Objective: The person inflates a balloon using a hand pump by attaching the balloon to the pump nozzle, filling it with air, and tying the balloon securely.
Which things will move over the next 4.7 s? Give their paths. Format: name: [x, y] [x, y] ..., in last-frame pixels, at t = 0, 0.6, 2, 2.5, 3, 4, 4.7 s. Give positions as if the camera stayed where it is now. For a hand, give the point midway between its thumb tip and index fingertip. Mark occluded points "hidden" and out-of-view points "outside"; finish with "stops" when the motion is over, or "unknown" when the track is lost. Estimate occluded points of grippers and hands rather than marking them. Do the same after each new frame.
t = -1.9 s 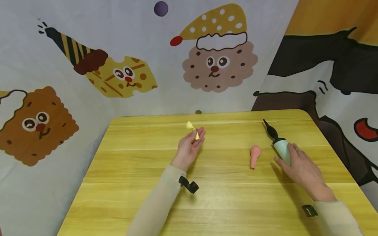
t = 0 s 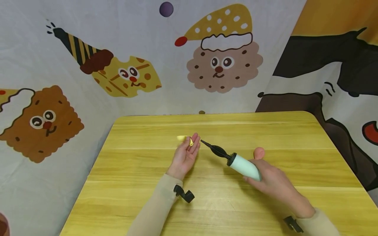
yellow balloon: [184, 139] [184, 140] [186, 140] [187, 139] [185, 138] [184, 138] [188, 128]
mint green and black hand pump: [242, 165] [234, 167] [227, 164] [227, 165] [225, 165] [220, 165] [219, 160]
left hand: [190, 137] [190, 137] [195, 140] [197, 141] [198, 142] [199, 140] [191, 136]
right hand: [248, 172] [239, 174] [232, 170] [232, 170] [230, 171] [224, 170] [222, 165]

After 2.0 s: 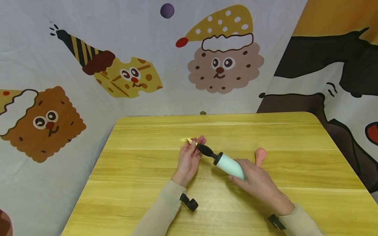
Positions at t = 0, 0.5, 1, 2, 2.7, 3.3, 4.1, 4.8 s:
yellow balloon: [187, 140] [188, 140] [186, 139] [185, 138] [189, 129] [188, 128] [189, 128] [184, 131]
mint green and black hand pump: [227, 165] [228, 166] [226, 166] [221, 165] [221, 160] [220, 160] stops
right hand: [233, 170] [233, 171] [231, 171] [225, 170] [223, 165] [223, 164] [224, 165] [221, 166]

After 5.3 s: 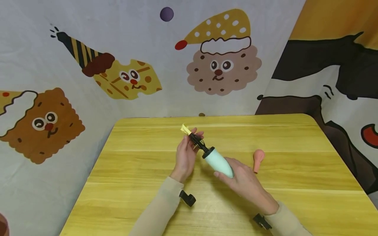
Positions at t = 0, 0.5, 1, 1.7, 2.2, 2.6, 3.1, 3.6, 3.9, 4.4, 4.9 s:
yellow balloon: [185, 129] [182, 131] [178, 133] [172, 131] [169, 135] [150, 121] [160, 122] [162, 119] [141, 118] [150, 122] [152, 118]
mint green and black hand pump: [217, 161] [215, 164] [209, 165] [205, 163] [201, 164] [203, 170] [203, 169] [198, 161] [205, 169] [200, 166] [196, 163]
left hand: [192, 132] [188, 133] [184, 135] [178, 131] [177, 135] [164, 129] [174, 132] [174, 130] [156, 126] [165, 132] [167, 130]
right hand: [220, 167] [217, 169] [210, 172] [210, 171] [205, 173] [209, 178] [208, 176] [203, 169] [211, 177] [205, 175] [201, 170]

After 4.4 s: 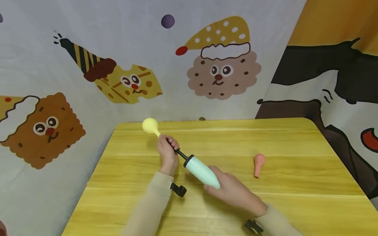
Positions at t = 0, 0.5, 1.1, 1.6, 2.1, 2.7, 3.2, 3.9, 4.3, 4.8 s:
yellow balloon: [151, 126] [153, 122] [143, 127] [157, 125] [138, 125] [155, 132] [150, 124] [143, 126] [157, 127] [149, 123]
mint green and black hand pump: [201, 170] [197, 166] [205, 180] [196, 167] [207, 174] [202, 171] [202, 168] [210, 174] [200, 168] [201, 168]
left hand: [166, 136] [167, 133] [161, 136] [173, 138] [154, 132] [171, 140] [166, 134] [161, 135] [173, 139] [166, 133]
right hand: [205, 179] [202, 174] [210, 186] [201, 174] [213, 179] [207, 177] [207, 175] [214, 180] [204, 174] [206, 174]

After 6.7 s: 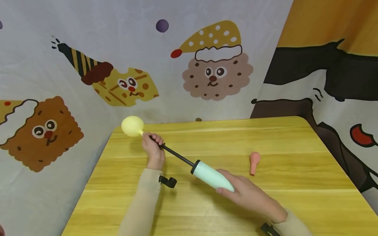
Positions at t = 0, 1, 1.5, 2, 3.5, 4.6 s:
yellow balloon: [132, 126] [150, 131] [148, 127] [129, 126] [152, 123] [156, 124]
mint green and black hand pump: [210, 176] [197, 171] [194, 167] [206, 176] [199, 168] [198, 164]
left hand: [151, 134] [168, 143] [164, 137] [148, 134] [167, 134] [171, 136]
right hand: [215, 182] [202, 176] [200, 172] [212, 181] [204, 173] [205, 176]

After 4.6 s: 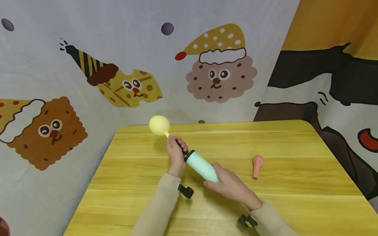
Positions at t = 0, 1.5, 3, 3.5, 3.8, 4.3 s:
yellow balloon: [159, 125] [139, 122] [135, 129] [146, 128] [159, 129] [143, 121]
mint green and black hand pump: [200, 166] [207, 178] [209, 180] [204, 180] [197, 170] [203, 172]
left hand: [174, 138] [155, 131] [154, 137] [163, 139] [175, 143] [160, 133]
right hand: [207, 178] [212, 186] [214, 189] [209, 189] [203, 182] [209, 184]

